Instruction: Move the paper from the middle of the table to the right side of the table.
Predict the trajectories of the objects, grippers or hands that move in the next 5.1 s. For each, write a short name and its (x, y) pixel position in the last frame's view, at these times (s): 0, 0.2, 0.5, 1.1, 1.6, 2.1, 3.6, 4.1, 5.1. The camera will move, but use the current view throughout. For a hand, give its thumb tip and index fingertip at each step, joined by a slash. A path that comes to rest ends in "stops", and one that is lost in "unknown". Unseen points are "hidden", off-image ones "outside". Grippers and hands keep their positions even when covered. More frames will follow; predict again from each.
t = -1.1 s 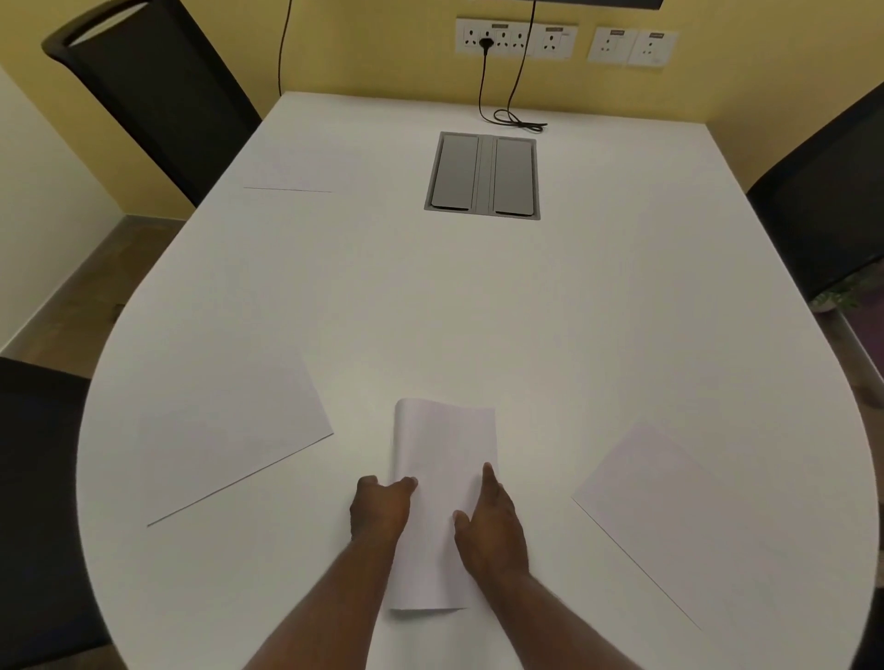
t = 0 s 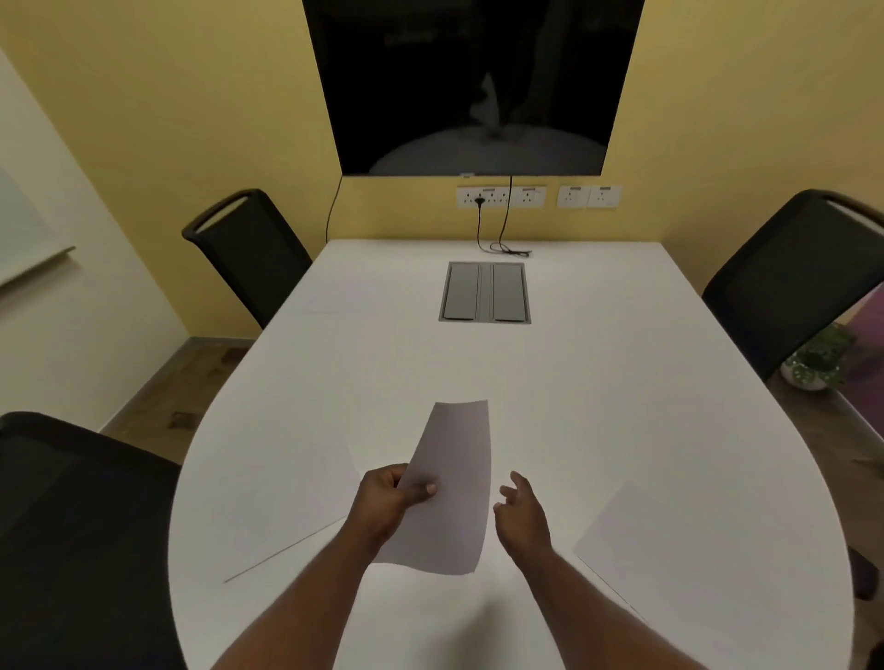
white paper sheet: (445, 490) (438, 478) (415, 481) (550, 502) outside outside outside (853, 174) (680, 272)
left hand: (433, 493)/(432, 484) (417, 490)/(415, 484) (385, 498)/(388, 490) (473, 482)/(464, 482) outside outside outside (845, 175)/(837, 181) (687, 284)/(667, 288)
right hand: (501, 511)/(511, 477) (492, 498)/(503, 462) (481, 492)/(474, 467) (673, 487)/(680, 486) outside outside outside (868, 149)/(867, 147) (666, 252)/(664, 250)

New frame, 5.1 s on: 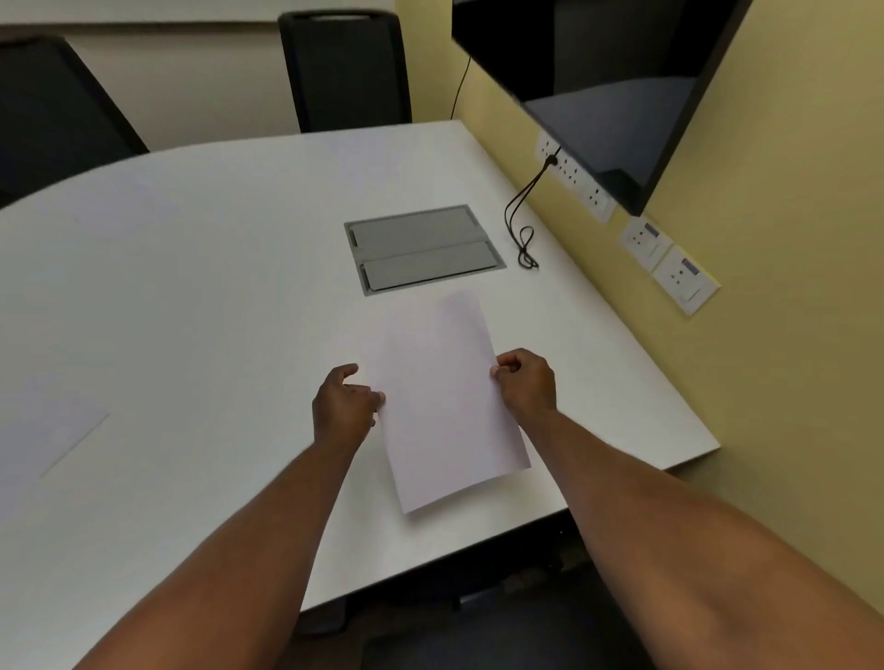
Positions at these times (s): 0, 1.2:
white paper sheet: (439, 399) (434, 444)
left hand: (378, 401)/(358, 372) (384, 439)/(369, 420)
right hand: (495, 372)/(495, 366) (480, 419)/(481, 411)

